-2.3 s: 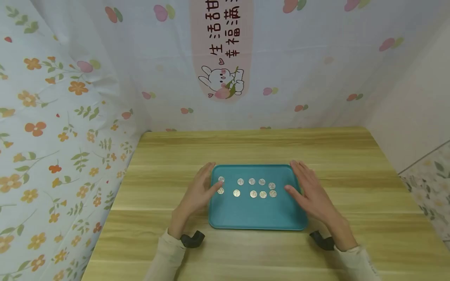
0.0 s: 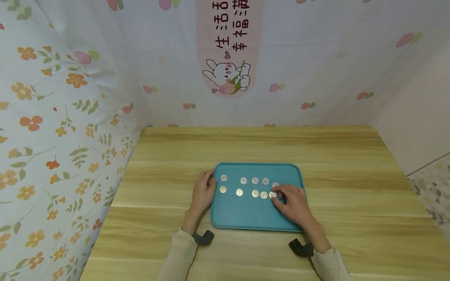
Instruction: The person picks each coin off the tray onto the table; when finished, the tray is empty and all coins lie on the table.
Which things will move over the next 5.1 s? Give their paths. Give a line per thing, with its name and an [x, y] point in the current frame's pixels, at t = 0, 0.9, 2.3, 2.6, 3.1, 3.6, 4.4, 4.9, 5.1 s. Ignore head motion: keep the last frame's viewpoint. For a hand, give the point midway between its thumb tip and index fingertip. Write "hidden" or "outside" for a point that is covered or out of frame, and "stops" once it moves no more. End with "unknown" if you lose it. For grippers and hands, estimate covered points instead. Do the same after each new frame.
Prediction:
gold coin: [272, 194] [275, 196] hidden hidden hidden hidden [316, 172] stops
right hand: [275, 197] [276, 198] [318, 176] [320, 172] [319, 171] [321, 169] [278, 181] [272, 185] [272, 186]

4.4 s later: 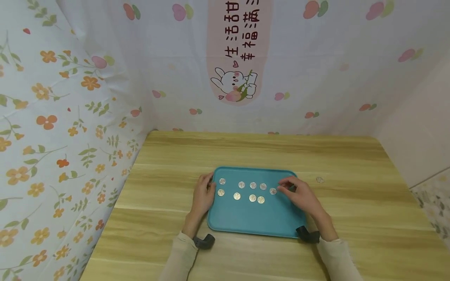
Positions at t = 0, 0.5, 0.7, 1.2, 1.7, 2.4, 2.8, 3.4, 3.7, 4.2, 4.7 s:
silver coin: [273, 191] [273, 191] [272, 190] [274, 191] [274, 191] [284, 186] [314, 181] [335, 183] stops
right hand: [281, 187] [275, 191] [275, 192] [276, 192] [274, 195] [284, 189] [316, 183] [340, 183] [338, 180] [338, 180] [322, 182]

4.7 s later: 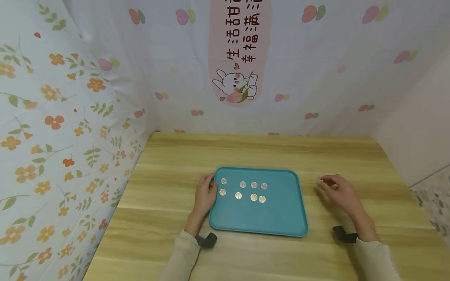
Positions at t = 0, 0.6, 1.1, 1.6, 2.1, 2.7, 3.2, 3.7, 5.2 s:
right hand: [323, 181] [281, 197] [264, 200] [266, 200] [265, 201] [264, 199] [265, 202] [266, 205] [357, 181]

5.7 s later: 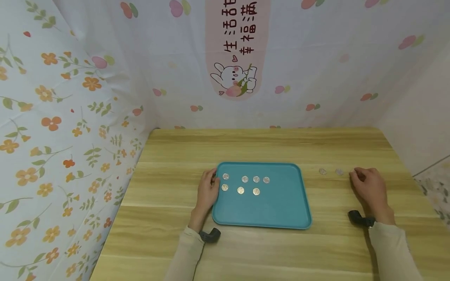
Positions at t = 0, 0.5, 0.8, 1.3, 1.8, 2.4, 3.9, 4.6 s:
right hand: [358, 172] [365, 172] [360, 177] [315, 182] [267, 193] [258, 192] [260, 194] [261, 199]

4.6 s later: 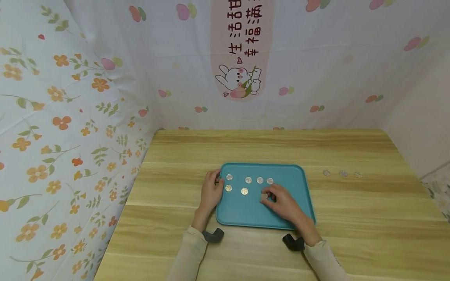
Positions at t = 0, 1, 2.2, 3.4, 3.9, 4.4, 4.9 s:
gold coin: [264, 195] [312, 178] hidden hidden hidden hidden [375, 177]
right hand: [265, 200] [315, 178] [378, 176] [379, 176] [383, 176] [363, 178] [319, 178]

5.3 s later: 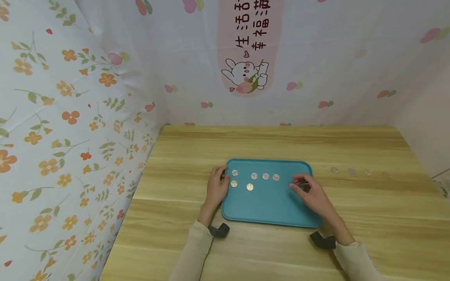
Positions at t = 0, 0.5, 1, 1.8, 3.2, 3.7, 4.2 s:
gold coin: [250, 187] [250, 187] [249, 187] [253, 185] [260, 182] [285, 173] [316, 168]
right hand: [295, 182] [264, 190] [251, 188] [254, 187] [260, 184] [287, 174] [319, 168]

